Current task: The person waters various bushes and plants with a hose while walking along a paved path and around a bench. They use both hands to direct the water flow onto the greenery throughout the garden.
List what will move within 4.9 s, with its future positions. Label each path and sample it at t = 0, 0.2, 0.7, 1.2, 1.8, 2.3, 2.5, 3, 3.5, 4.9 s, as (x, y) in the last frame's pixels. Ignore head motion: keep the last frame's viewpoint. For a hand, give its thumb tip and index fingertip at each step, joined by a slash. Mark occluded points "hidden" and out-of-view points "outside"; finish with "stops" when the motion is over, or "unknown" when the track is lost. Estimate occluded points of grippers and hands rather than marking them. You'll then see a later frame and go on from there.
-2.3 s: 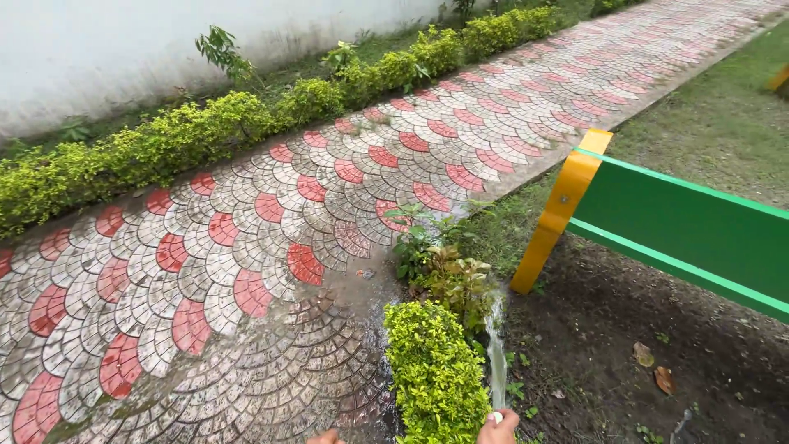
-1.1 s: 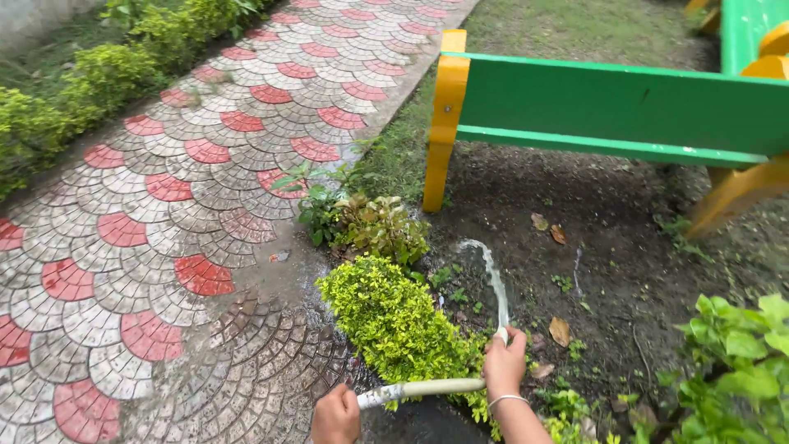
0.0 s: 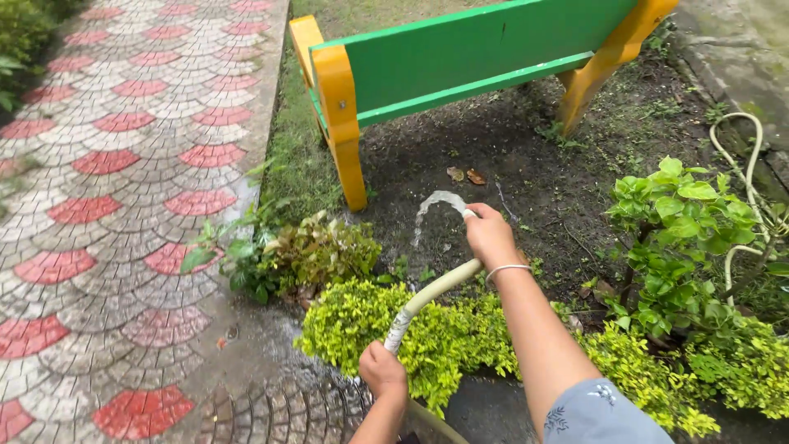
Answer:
pale yellow garden hose: (407, 312) (370, 273) (292, 214) (219, 193) (258, 210) (239, 171) (225, 148) (231, 139) (213, 147) (178, 292)
left hand: (374, 338)/(382, 346) (345, 306)/(355, 315) (265, 236)/(276, 246) (180, 206)/(193, 216) (199, 207)/(209, 218) (190, 171)/(200, 182) (188, 156)/(199, 166) (209, 153)/(217, 164) (195, 140)/(200, 153) (161, 240)/(167, 250)
right hand: (467, 213)/(468, 206) (425, 175)/(428, 172) (351, 152)/(358, 151) (279, 143)/(284, 148) (318, 192)/(322, 198) (302, 144)/(311, 149) (280, 111)/(291, 116) (273, 102)/(285, 108) (253, 143)/(263, 150) (228, 354)/(240, 353)

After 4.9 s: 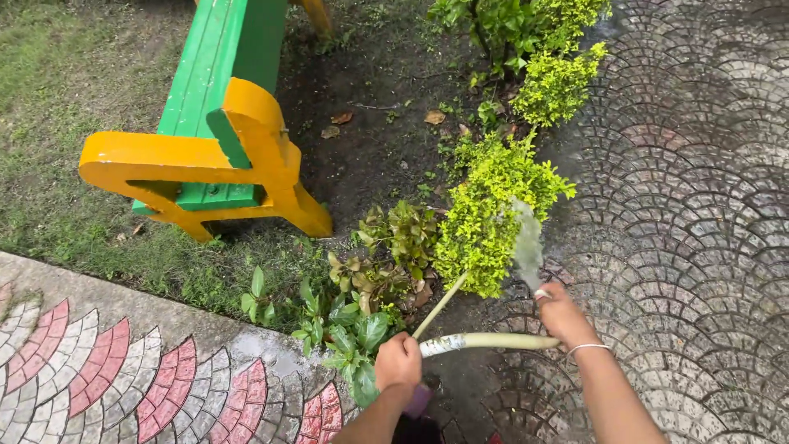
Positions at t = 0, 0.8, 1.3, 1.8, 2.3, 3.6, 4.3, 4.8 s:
pale yellow garden hose: (464, 340) (490, 304) (508, 280) (532, 291) (531, 328) (550, 338) (565, 345) (568, 349)
left hand: (408, 338)/(412, 344) (443, 304)/(443, 312) (467, 286)/(465, 294) (494, 314)/(492, 320) (494, 358)/(493, 361) (512, 382)/(514, 383) (533, 387)/(531, 388) (535, 389)/(534, 395)
right hand: (540, 298)/(538, 290) (543, 258)/(543, 252) (556, 226)/(559, 220) (552, 228)/(546, 225) (535, 264)/(528, 263) (539, 263)/(530, 260) (554, 273)/(545, 272) (564, 262)/(555, 254)

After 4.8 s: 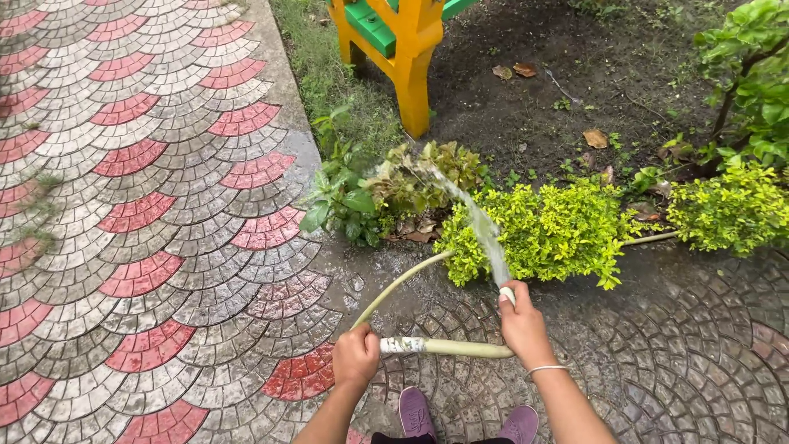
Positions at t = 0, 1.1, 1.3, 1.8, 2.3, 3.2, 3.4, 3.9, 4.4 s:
pale yellow garden hose: (424, 345) (562, 367) (669, 360) outside outside outside outside outside outside
left hand: (369, 333)/(368, 339) (507, 356)/(501, 361) (605, 349)/(595, 348) (746, 298)/(732, 303) outside outside outside outside outside
right hand: (503, 297)/(506, 287) (641, 322)/(642, 310) (763, 306)/(765, 294) outside outside outside outside outside outside

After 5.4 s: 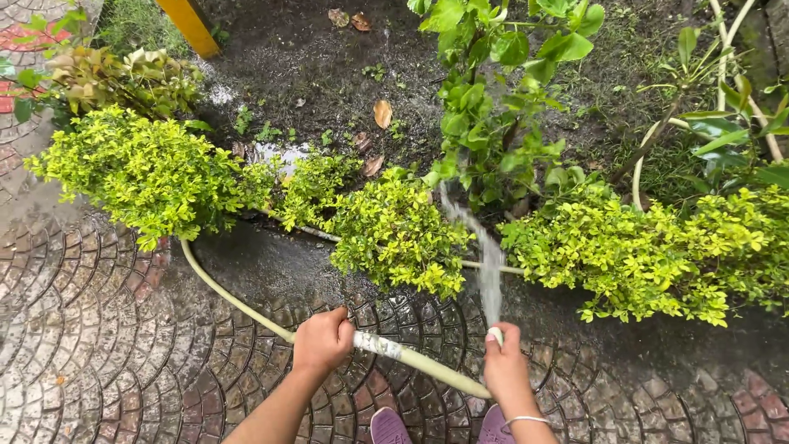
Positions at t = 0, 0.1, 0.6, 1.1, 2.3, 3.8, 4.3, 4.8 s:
pale yellow garden hose: (401, 353) (391, 353) (373, 335) (387, 336) (420, 293) (445, 324) (434, 341) (433, 342)
left hand: (345, 322)/(341, 328) (337, 323)/(333, 330) (315, 312)/(313, 318) (329, 314)/(328, 320) (471, 305)/(479, 292) (518, 318)/(508, 309) (510, 314)/(494, 315) (498, 318)/(491, 331)
right hand: (490, 337)/(495, 328) (470, 343)/(476, 334) (478, 311)/(484, 299) (495, 306)/(499, 286) (561, 274)/(541, 276) (545, 280)/(525, 293) (530, 285)/(517, 293) (517, 286)/(504, 295)

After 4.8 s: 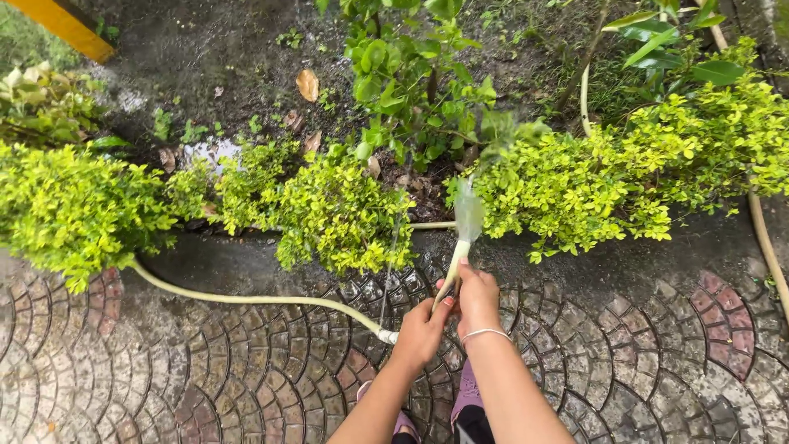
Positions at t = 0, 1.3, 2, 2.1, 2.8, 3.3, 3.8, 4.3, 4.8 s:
pale yellow garden hose: (388, 335) (305, 335) (317, 346) (313, 349) (273, 322) (324, 321) (327, 360) stops
left hand: (447, 299)/(446, 311) (352, 271)/(345, 268) (316, 243)/(322, 254) (312, 241)/(320, 253) (337, 219)/(329, 243) (323, 220)/(322, 247) (342, 280)/(347, 286) (319, 268)/(315, 282) (346, 280)/(334, 288)
right hand: (463, 260)/(452, 271) (343, 351)/(347, 347) (314, 371)/(335, 332) (308, 371)/(319, 346) (307, 344)/(319, 336) (327, 327)/(333, 316) (334, 360)/(332, 341) stops

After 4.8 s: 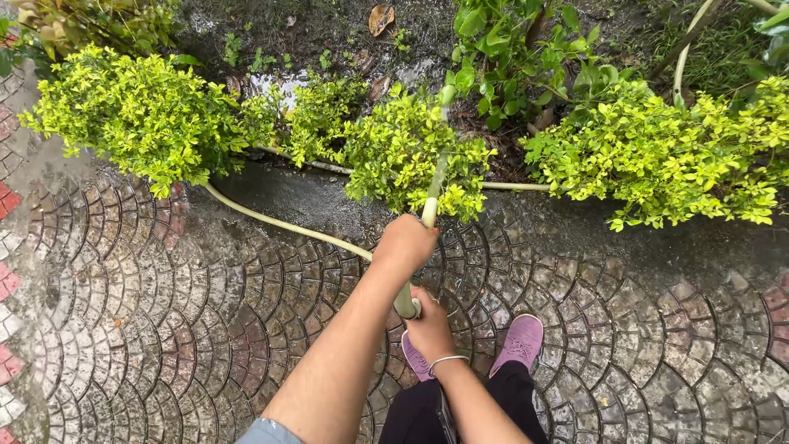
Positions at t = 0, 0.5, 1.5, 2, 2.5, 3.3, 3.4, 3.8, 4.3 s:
pale yellow garden hose: (407, 307) (403, 309) (489, 234) (522, 219) (542, 245) (525, 281) (525, 285) (524, 287) (519, 293)
left hand: (438, 230)/(419, 237) (427, 238)/(411, 241) (444, 216)/(436, 236) (488, 210)/(474, 244) (493, 236)/(476, 268) (481, 257)/(461, 277) (481, 259)/(461, 279) (474, 255)/(456, 270) (472, 265)/(456, 281)
right hand: (407, 309)/(407, 293) (407, 314)/(405, 301) (439, 244)/(430, 247) (477, 234)/(467, 228) (655, 206)/(631, 200) (629, 238)/(614, 244) (638, 237)/(615, 245) (634, 222)/(611, 244) (598, 228)/(626, 205)

